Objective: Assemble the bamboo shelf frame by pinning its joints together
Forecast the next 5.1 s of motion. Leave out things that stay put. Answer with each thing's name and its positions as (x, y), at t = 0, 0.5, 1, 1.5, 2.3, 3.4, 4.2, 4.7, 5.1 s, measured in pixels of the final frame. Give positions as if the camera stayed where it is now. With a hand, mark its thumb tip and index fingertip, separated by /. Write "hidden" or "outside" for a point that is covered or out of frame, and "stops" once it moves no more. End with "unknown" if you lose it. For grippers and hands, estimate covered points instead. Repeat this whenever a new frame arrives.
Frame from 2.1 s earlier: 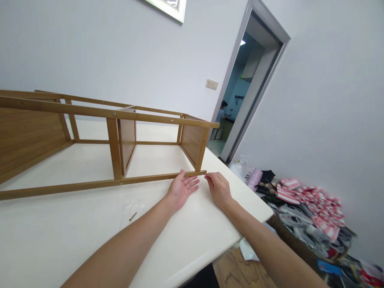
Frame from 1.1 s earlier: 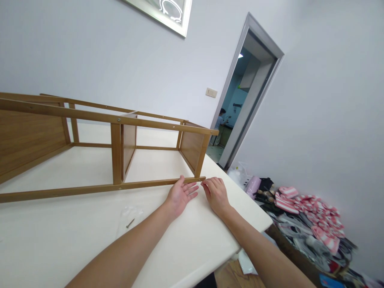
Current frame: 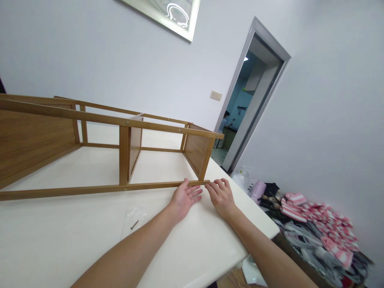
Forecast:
bamboo shelf frame: (131, 150) (132, 150) (131, 150) (132, 150) (132, 150) (131, 149) (132, 148) (141, 147) (144, 152)
left hand: (187, 178)/(196, 183) (187, 178)/(195, 182) (187, 178)/(196, 182) (187, 177)/(195, 182) (187, 178)/(194, 183) (188, 177)/(197, 182) (191, 174)/(199, 177) (207, 195)/(204, 190) (156, 188)/(158, 185)
right hand: (210, 188)/(204, 186) (209, 187)/(203, 186) (208, 187)/(204, 187) (209, 188)/(207, 187) (208, 187)/(207, 189) (204, 188)/(202, 187) (170, 184)/(170, 185) (181, 175)/(180, 176) (192, 179)/(189, 180)

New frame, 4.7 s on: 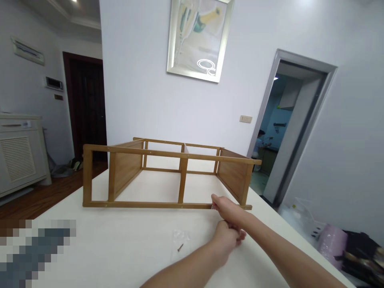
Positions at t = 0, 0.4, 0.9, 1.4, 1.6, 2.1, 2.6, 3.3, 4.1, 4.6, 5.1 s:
bamboo shelf frame: (182, 174) (185, 179) (185, 184) (185, 184) (185, 184) (185, 184) (185, 184) (185, 184) (191, 183) (190, 184) (187, 183)
small metal hex key: hidden hidden hidden hidden hidden hidden (211, 214) (211, 215) (213, 174) (207, 172) (207, 172)
left hand: (248, 232)/(243, 225) (196, 214)/(197, 212) (188, 213)/(190, 214) (187, 213)/(189, 214) (187, 213)/(188, 214) (187, 213)/(188, 213) (187, 213)/(189, 214) (186, 213)/(189, 213) (198, 189)/(201, 184) (204, 171)/(201, 168) (204, 171)/(201, 168)
right hand: (217, 204)/(216, 205) (229, 209)/(225, 210) (233, 214)/(227, 215) (232, 217)/(227, 218) (226, 215)/(224, 219) (218, 216)/(218, 221) (215, 213)/(214, 218) (214, 214)/(214, 218) (217, 176)/(215, 175) (212, 171)/(210, 173) (210, 171)/(209, 174)

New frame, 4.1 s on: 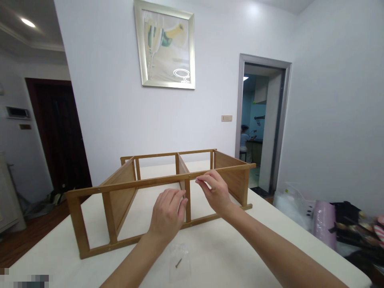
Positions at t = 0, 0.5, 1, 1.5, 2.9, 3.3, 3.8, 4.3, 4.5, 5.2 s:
small metal hex key: (195, 180) (190, 178) (189, 178) (194, 178) (189, 177) (191, 179) (190, 179) (189, 180) (188, 180) (197, 213)
left hand: (183, 198)/(186, 192) (187, 178)/(185, 176) (187, 178)/(184, 176) (188, 179)/(184, 176) (184, 181)/(183, 175) (184, 180)/(181, 177) (184, 180)/(181, 178) (184, 180)/(180, 178) (184, 180)/(181, 178) (184, 222)/(183, 220)
right hand: (199, 180)/(197, 180) (194, 177)/(193, 179) (192, 177)/(193, 180) (198, 178)/(198, 178) (195, 179)/(193, 180) (193, 179)/(195, 181) (193, 179)/(196, 184) (195, 180)/(194, 184) (194, 179)/(192, 182) (200, 216)/(199, 219)

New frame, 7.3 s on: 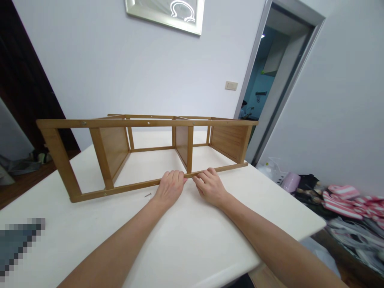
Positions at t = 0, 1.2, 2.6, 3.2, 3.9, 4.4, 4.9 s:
bamboo shelf frame: (173, 148) (173, 147) (178, 148) (180, 149) (180, 152) stops
left hand: (185, 178)/(182, 179) (185, 178)/(182, 179) (185, 177)/(183, 178) (185, 177)/(183, 179) (183, 179)/(183, 182) (184, 177)/(184, 180) (182, 166)/(180, 172)
right hand: (198, 180)/(193, 180) (197, 179)/(201, 184) (195, 179)/(198, 183) (199, 181)/(194, 183) (198, 175)/(198, 178) stops

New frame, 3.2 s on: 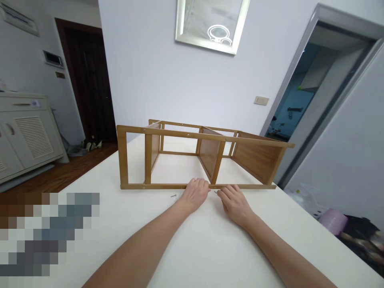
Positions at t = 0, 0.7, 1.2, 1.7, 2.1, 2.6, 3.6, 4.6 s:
bamboo shelf frame: (206, 158) (204, 161) (206, 162) (208, 162) (208, 162) (214, 158) (217, 150) (218, 151)
small metal hex key: (215, 191) (219, 190) (218, 190) (218, 188) (219, 188) (222, 183) (165, 183) (164, 182)
left hand: (209, 188)/(206, 188) (206, 189)/(205, 192) (207, 186)/(207, 190) (209, 175)/(206, 181) (174, 181)/(167, 192) (148, 188)/(155, 181) (160, 182)/(162, 177) (162, 181)/(163, 177)
right hand: (223, 195)/(217, 195) (222, 188)/(221, 191) (222, 189)/(221, 192) (223, 188)/(221, 191) (224, 188)/(222, 191) (225, 183)/(223, 185) (169, 182)/(169, 184) (168, 182)/(165, 183)

